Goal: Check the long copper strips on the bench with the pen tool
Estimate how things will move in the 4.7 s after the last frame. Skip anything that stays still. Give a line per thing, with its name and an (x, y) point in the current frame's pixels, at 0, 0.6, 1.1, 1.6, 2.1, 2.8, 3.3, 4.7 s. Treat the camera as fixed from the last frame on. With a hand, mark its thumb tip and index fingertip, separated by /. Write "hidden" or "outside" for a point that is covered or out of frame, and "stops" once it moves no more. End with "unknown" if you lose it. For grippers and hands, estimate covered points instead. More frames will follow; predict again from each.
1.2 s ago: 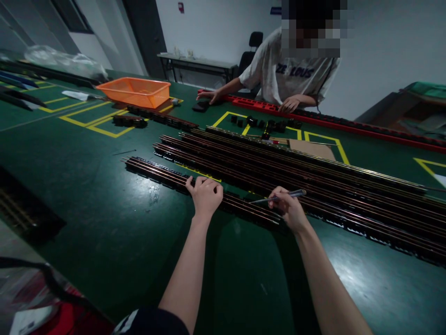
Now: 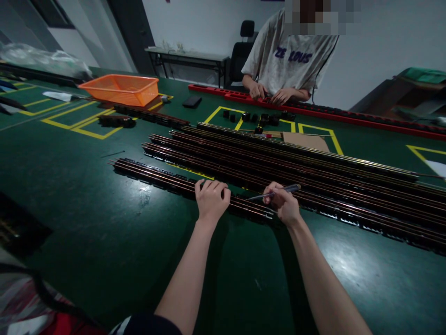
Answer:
short black rail with copper strips: (192, 189) (192, 189) (190, 187) (189, 187) (187, 186) (183, 185) stops
left hand: (225, 186)/(229, 190) (228, 187)/(231, 194) (223, 185)/(227, 192) (221, 185)/(226, 192) (219, 184)/(224, 191) stops
right hand: (272, 189)/(269, 194) (269, 185)/(265, 190) (267, 185)/(263, 191) (270, 185)/(267, 191) (270, 185)/(267, 192) (274, 184)/(272, 192) (275, 185)/(273, 193) (281, 187)/(278, 194)

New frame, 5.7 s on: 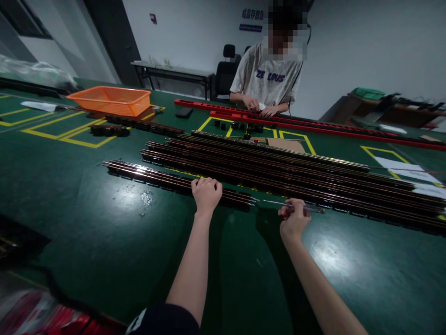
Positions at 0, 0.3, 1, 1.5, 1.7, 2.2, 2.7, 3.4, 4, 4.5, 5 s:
pen tool with translucent handle: (294, 206) (270, 208) (283, 204) (298, 203) (305, 204) (315, 206) (305, 207) (310, 207) (317, 207) stops
short black rail with copper strips: (180, 184) (189, 188) (225, 191) (228, 190) (227, 191) (235, 191) (251, 194) (258, 197) (263, 195) stops
left hand: (217, 181)/(220, 187) (226, 184)/(228, 189) (251, 198)/(255, 190) (239, 196)/(235, 175) (231, 194)/(224, 171) (237, 191)/(234, 176) (252, 195)/(249, 180) (244, 197)/(245, 184) (168, 182)/(166, 172) (101, 200)/(93, 194) (212, 184)/(211, 172)
right hand: (294, 198)/(289, 204) (260, 205)/(259, 205) (272, 205)/(273, 203) (284, 207)/(287, 197) (292, 209)/(293, 202) (298, 209)/(302, 203) (290, 210)/(294, 204) (297, 208)/(300, 201) (301, 206)/(306, 200) (296, 207)/(301, 202) (297, 207)/(304, 197)

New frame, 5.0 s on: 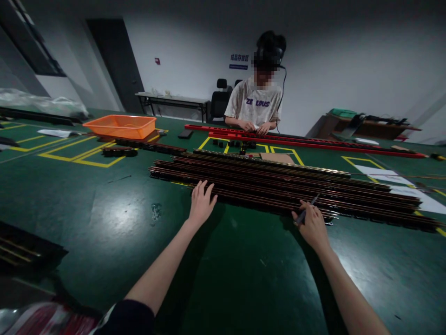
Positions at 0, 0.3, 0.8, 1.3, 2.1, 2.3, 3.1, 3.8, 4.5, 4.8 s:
pen tool with translucent handle: (307, 210) (308, 211) (278, 210) (272, 201) (268, 206) (255, 204) (249, 203) (243, 205) stops
short black rail with copper strips: (261, 203) (260, 203) (284, 210) (288, 208) (285, 210) stops
left hand: (214, 195)/(212, 184) (219, 197)/(219, 188) (242, 201)/(242, 192) (222, 188)/(222, 185) (218, 187)/(220, 190) stops
right hand: (292, 212)/(297, 202) (294, 211)/(299, 203) (271, 209)/(271, 197) (267, 197)/(264, 192) (259, 199)/(258, 198) (245, 198)/(245, 198) (237, 199)/(238, 201) (234, 203)/(232, 203) stops

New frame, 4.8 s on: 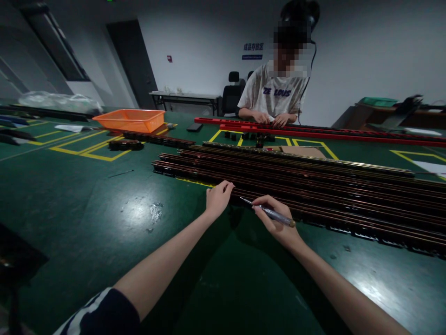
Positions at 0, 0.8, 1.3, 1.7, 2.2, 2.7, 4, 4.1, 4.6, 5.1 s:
pen tool with translucent handle: (268, 211) (273, 212) (274, 212) (274, 212) (274, 211) (274, 212) (281, 212) (283, 212) (288, 211) (290, 211)
left hand: (230, 184)/(235, 188) (233, 185)/(235, 190) (233, 184)/(235, 190) (233, 185)/(235, 190) (232, 185)/(235, 190) (232, 185)/(235, 189) (234, 187)/(238, 186) (235, 189)/(241, 187) (242, 199)/(244, 190) (242, 198)/(244, 189)
right hand: (255, 207)/(252, 207) (258, 207)/(255, 206) (259, 207)/(257, 206) (258, 206)/(257, 206) (258, 205)/(256, 206) (258, 206)/(256, 206) (266, 205)/(264, 207) (267, 205)/(265, 206) (273, 203)/(271, 205) (274, 203)/(272, 206)

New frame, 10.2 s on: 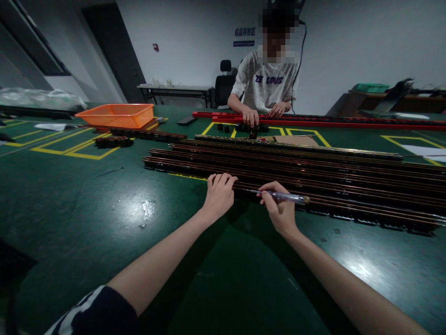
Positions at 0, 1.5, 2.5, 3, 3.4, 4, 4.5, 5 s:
short black rail with copper strips: (313, 208) (312, 208) (311, 207) (309, 206) (310, 206) (307, 206) (303, 205) (302, 205)
left hand: (228, 188)/(237, 180) (226, 189)/(237, 179) (225, 188)/(236, 180) (224, 188)/(236, 180) (225, 188)/(236, 180) (221, 188)/(233, 180) (217, 189)/(229, 179) (218, 189)/(231, 180)
right hand: (261, 192)/(260, 193) (260, 191)/(258, 191) (259, 191)/(256, 191) (257, 191)/(255, 191) (257, 191)/(255, 192) (259, 190)/(257, 191) (262, 190)/(260, 191) (270, 188)/(268, 192)

